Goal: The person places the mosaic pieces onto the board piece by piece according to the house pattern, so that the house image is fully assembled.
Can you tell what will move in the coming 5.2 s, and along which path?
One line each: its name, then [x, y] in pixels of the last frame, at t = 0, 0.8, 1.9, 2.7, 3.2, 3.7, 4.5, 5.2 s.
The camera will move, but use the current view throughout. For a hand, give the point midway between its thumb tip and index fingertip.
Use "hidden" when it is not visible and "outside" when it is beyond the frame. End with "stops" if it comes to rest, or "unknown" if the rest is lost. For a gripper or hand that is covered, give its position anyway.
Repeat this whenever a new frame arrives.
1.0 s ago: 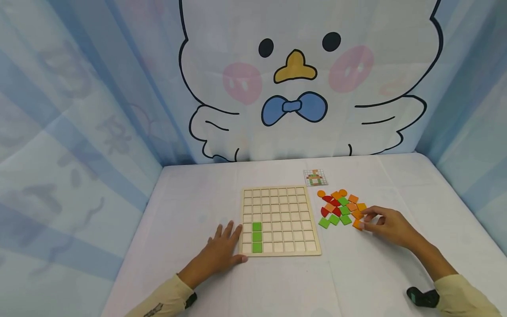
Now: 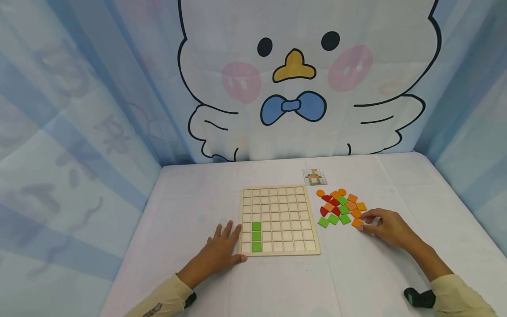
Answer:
orange square tile: [357, 224] [357, 224] [360, 223] [360, 224] [350, 227] [337, 231] [314, 234] [296, 238]
right hand: [360, 222] [358, 224] [357, 222] [359, 224] [350, 227] [337, 230] [316, 233] [299, 238]

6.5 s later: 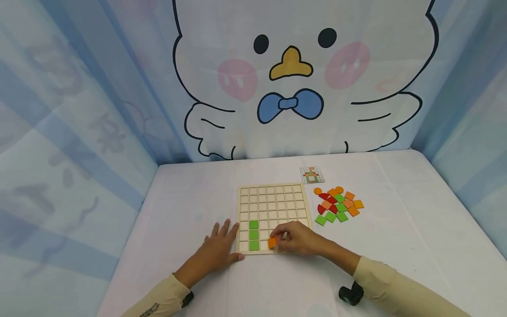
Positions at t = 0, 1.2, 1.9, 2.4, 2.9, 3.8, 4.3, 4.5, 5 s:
right hand: [274, 242] [270, 244] [273, 244] [302, 227] [343, 215] [354, 210] stops

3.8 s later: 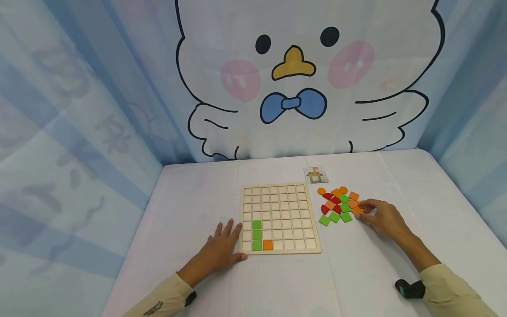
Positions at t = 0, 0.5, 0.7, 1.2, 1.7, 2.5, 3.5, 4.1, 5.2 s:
orange square tile: [357, 211] [357, 213] [358, 213] [361, 212] [352, 213] [328, 221] [305, 231] [290, 236] [278, 243]
right hand: [358, 211] [358, 213] [357, 213] [358, 212] [349, 213] [327, 220] [304, 231] [291, 236] [280, 244]

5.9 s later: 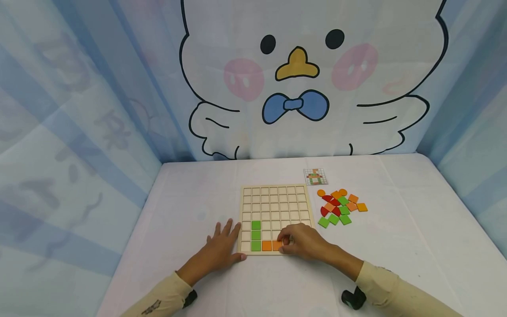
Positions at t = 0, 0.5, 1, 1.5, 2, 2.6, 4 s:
right hand: [280, 245] [280, 245] [289, 240] [312, 226] [323, 222] stops

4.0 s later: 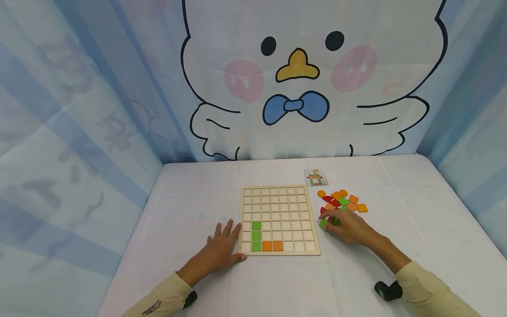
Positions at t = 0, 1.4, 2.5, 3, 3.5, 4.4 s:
green square tile: [323, 224] [311, 230] [298, 242] [293, 245] [289, 246] [288, 246]
right hand: [322, 223] [312, 231] [301, 242] [296, 245] [292, 247] [291, 246]

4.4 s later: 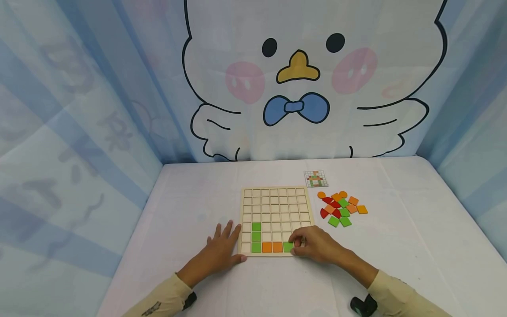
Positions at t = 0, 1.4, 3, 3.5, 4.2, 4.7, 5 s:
green square tile: [345, 222] hidden [345, 221] [338, 222] [326, 226] [317, 231] [311, 233]
right hand: [291, 247] [328, 230] [343, 221] [338, 222] [327, 226] [318, 231] [313, 233]

